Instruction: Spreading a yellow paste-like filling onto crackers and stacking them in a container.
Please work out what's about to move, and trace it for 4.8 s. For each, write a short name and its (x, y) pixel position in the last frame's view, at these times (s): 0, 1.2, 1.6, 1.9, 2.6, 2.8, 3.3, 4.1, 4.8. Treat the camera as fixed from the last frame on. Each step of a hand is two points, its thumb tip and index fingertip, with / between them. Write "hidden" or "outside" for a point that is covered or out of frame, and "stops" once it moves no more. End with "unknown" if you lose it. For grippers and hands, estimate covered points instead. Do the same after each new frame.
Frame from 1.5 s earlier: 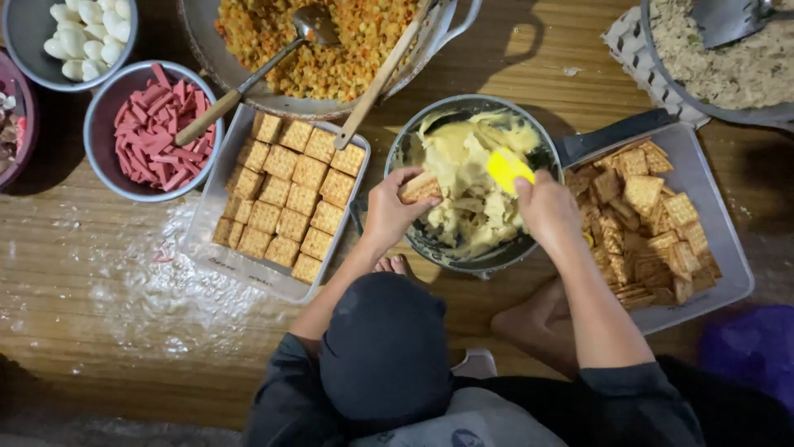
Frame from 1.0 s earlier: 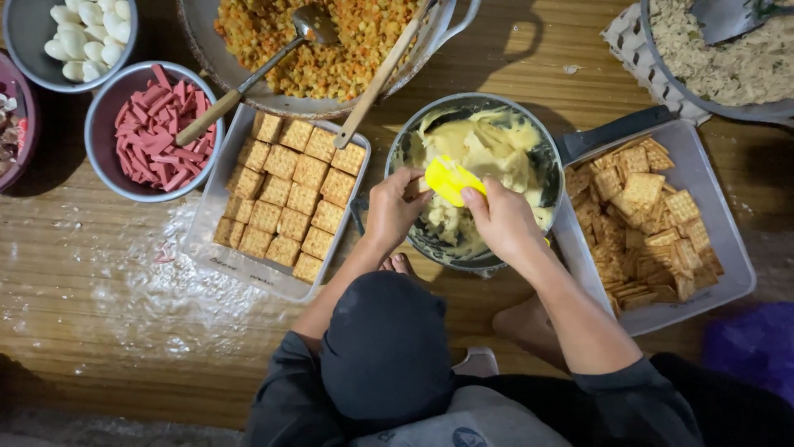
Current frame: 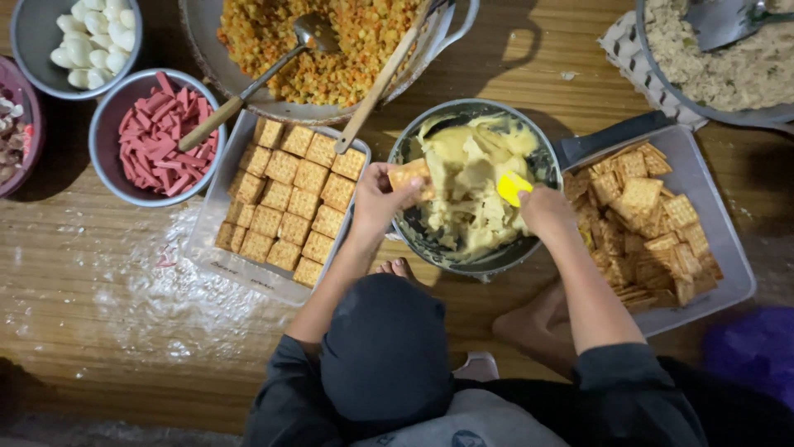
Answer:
yellow spatula: (516, 190) (465, 175) (515, 187) (504, 168) (470, 182) (503, 195) (507, 214) (514, 221) (529, 217)
filled cracker sandwich: (411, 178) (415, 187) (406, 178) (416, 186) (417, 189) (367, 183) (259, 217) (269, 202) (261, 207)
left hand: (421, 181)/(398, 170) (427, 192)/(419, 176) (423, 190)/(403, 169) (425, 196)/(414, 178) (424, 194)/(416, 180) (374, 194)/(353, 182) (252, 220)/(255, 226) (265, 200)/(265, 218) (268, 202)/(238, 214)
right hand: (517, 197)/(530, 210) (462, 186)/(484, 194) (519, 187)/(532, 198) (505, 180)/(520, 193) (477, 188)/(493, 194) (507, 198)/(527, 204) (513, 217)/(537, 224) (519, 226)/(541, 230) (537, 224)/(553, 223)

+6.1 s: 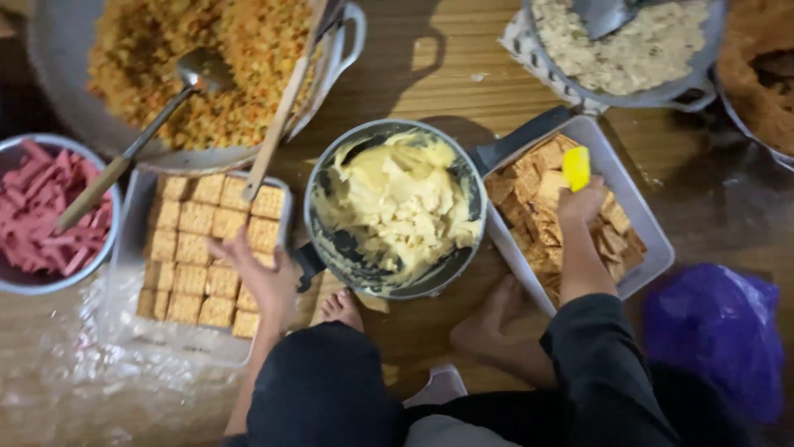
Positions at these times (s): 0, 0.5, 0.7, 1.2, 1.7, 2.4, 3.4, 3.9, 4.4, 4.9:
yellow spatula: (576, 170) (577, 176) (566, 175) (458, 166) (462, 223) (381, 232) (366, 180) (379, 206) (405, 224) (406, 217)
cracker spread with yellow paste: hidden hidden (548, 182) (427, 180) (293, 237) (292, 242) (299, 231) (344, 217) (353, 228) (360, 224)
left hand: (279, 250)/(242, 228) (281, 252)/(251, 231) (293, 247)/(267, 225) (374, 224)/(357, 191) (287, 241)/(286, 233) (285, 247)/(284, 243) (302, 240)/(293, 223) (345, 239)/(354, 208) (342, 251)/(356, 220) (349, 247)/(353, 233)
right hand: (565, 189)/(591, 179) (561, 192)/(585, 190) (548, 192)/(575, 189) (441, 195)/(449, 183) (475, 228)/(489, 227) (377, 243)/(391, 245) (366, 187)/(368, 198) (399, 231)/(395, 217) (435, 235)/(424, 227) (413, 232)/(415, 231)

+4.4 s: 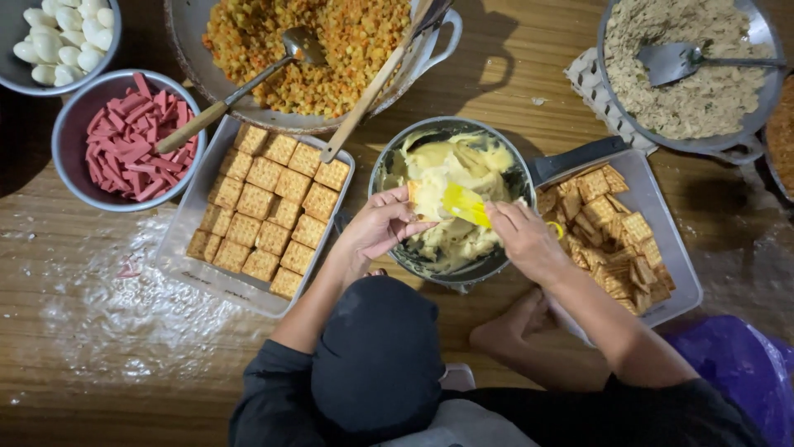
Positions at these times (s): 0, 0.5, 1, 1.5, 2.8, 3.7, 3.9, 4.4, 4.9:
yellow spatula: (469, 206) (468, 201) (454, 193) (506, 160) (429, 194) (435, 193) (443, 197) (457, 236) (457, 236)
cracker spread with yellow paste: (426, 197) (432, 196) (434, 189) (428, 186) (407, 164) (414, 166) (417, 168) (413, 171) (415, 175)
left hand: (412, 216)/(429, 191) (418, 215)/(424, 202) (416, 205)/(436, 181) (405, 205)/(425, 183) (389, 166)/(397, 167) (397, 174)/(403, 176) (398, 174)/(404, 175) (393, 173)/(403, 161) (389, 177)/(397, 174)
right hand: (495, 221)/(485, 212) (473, 215)/(474, 216) (478, 211)/(475, 199) (515, 183)/(518, 188) (446, 206)/(455, 191) (445, 200)/(444, 217) (452, 204)/(452, 220) (486, 209)/(482, 203) (566, 191)/(580, 204)

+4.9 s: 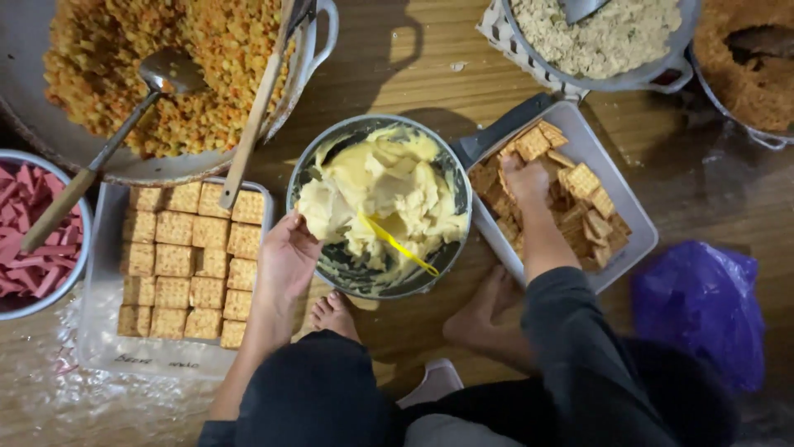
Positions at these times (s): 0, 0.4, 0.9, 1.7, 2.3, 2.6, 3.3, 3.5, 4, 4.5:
yellow spatula: (395, 242) (395, 242) (395, 242) (395, 242) (395, 242) (395, 242) (395, 242) (395, 242) (381, 237) (378, 230)
cracker spread with yellow paste: (323, 209) (328, 204) (318, 224) (319, 245) (318, 253) (317, 250) (323, 251) (324, 248) (297, 236) (293, 239)
plain rectangular cracker: (531, 145) (538, 152) (390, 205) (316, 239) (316, 246) (316, 244) (320, 244) (321, 241) (295, 231) (289, 236)
left hand: (295, 218)/(301, 215) (301, 220)/(308, 215) (283, 230)/(303, 225) (322, 248)/(318, 224) (325, 257)/(315, 232) (325, 252)/(316, 230) (331, 252)/(325, 232) (329, 256)/(315, 222) (304, 231)/(296, 227) (300, 234)/(288, 229)
right hand: (505, 161)/(524, 169) (548, 159)/(553, 159) (417, 198)/(411, 186) (334, 252)/(340, 216) (325, 265)/(333, 238) (326, 267)/(330, 237) (326, 266)/(339, 242) (331, 260)/(340, 238) (394, 261)/(399, 250) (397, 244)/(396, 238)

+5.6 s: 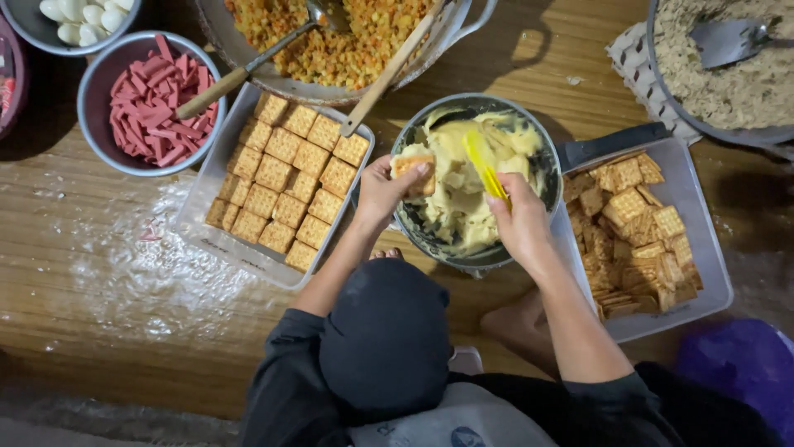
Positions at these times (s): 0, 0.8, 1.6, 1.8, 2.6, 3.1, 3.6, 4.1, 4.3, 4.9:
yellow spatula: (486, 170) (455, 175) (460, 175) (461, 175) (459, 174) (477, 165) (473, 167) (460, 171) (462, 172) (482, 171)
cracker spread with yellow paste: (413, 171) (419, 179) (423, 179) (422, 179) (423, 178) (431, 169) (427, 170) (420, 174) (422, 172) (434, 171)
plain rectangular cracker: (413, 173) (419, 183) (423, 184) (422, 184) (423, 183) (435, 176) (430, 178) (423, 179) (425, 178) (436, 178)
left hand: (428, 167)/(416, 165) (432, 185)/(425, 166) (437, 184)/(430, 166) (435, 187)/(427, 167) (438, 185)/(430, 166) (445, 181)/(435, 164) (442, 191)/(424, 165) (437, 186)/(424, 164) (439, 186)/(427, 165) (440, 186)/(431, 169)
right hand: (491, 199)/(497, 181) (455, 190)/(475, 197) (461, 189)/(479, 198) (461, 191)/(480, 199) (462, 190)/(478, 197) (477, 179)/(490, 189) (470, 181)/(484, 193) (458, 187)/(476, 195) (461, 189)/(478, 196) (480, 187)/(496, 193)

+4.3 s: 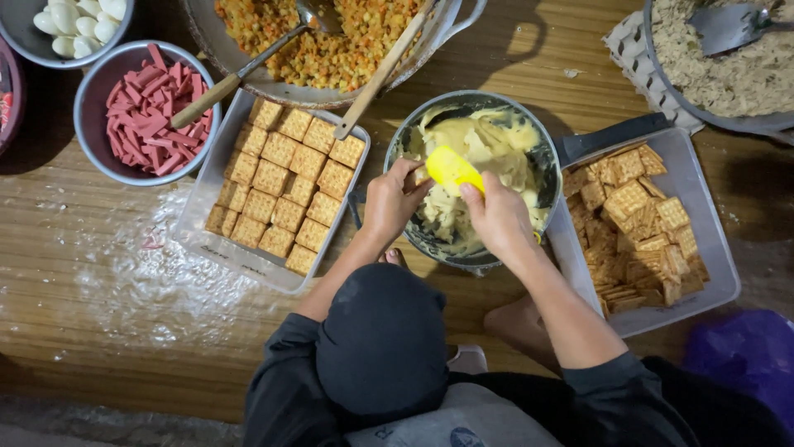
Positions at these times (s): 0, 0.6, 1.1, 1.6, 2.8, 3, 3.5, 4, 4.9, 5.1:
yellow spatula: (457, 173) (478, 171) (491, 162) (446, 178) (460, 174) (459, 175) (469, 174) (486, 171) (506, 158) (516, 164)
cracker spread with yellow paste: (417, 174) (428, 173) (421, 171) (412, 180) (419, 178) (419, 178) (428, 178) (433, 176) (422, 171) (420, 170)
plain rectangular cracker: (419, 180) (431, 180) (424, 179) (413, 185) (422, 184) (421, 184) (430, 184) (435, 183) (425, 177) (424, 176)
right hand: (456, 190)/(474, 197) (476, 187)/(493, 192) (492, 178)/(507, 186) (449, 193)/(466, 200) (460, 188)/(478, 194) (461, 189)/(478, 193) (469, 188)/(488, 197) (486, 185)/(502, 195) (512, 166)/(524, 177) (520, 169)/(531, 180)

